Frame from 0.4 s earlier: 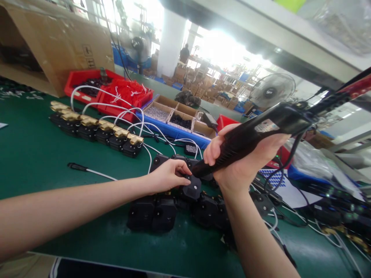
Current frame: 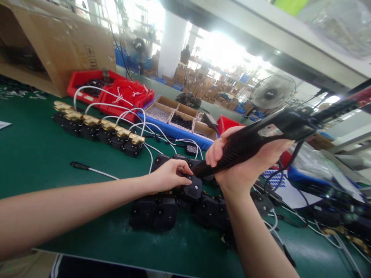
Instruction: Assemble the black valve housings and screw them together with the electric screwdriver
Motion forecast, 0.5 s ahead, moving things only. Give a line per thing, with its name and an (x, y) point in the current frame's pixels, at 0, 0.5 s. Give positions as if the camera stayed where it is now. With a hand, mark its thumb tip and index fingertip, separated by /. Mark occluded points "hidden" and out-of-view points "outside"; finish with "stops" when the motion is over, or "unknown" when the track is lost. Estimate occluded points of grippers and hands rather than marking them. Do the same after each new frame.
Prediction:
right hand: (300, 132)/(226, 139) (308, 135)/(229, 141)

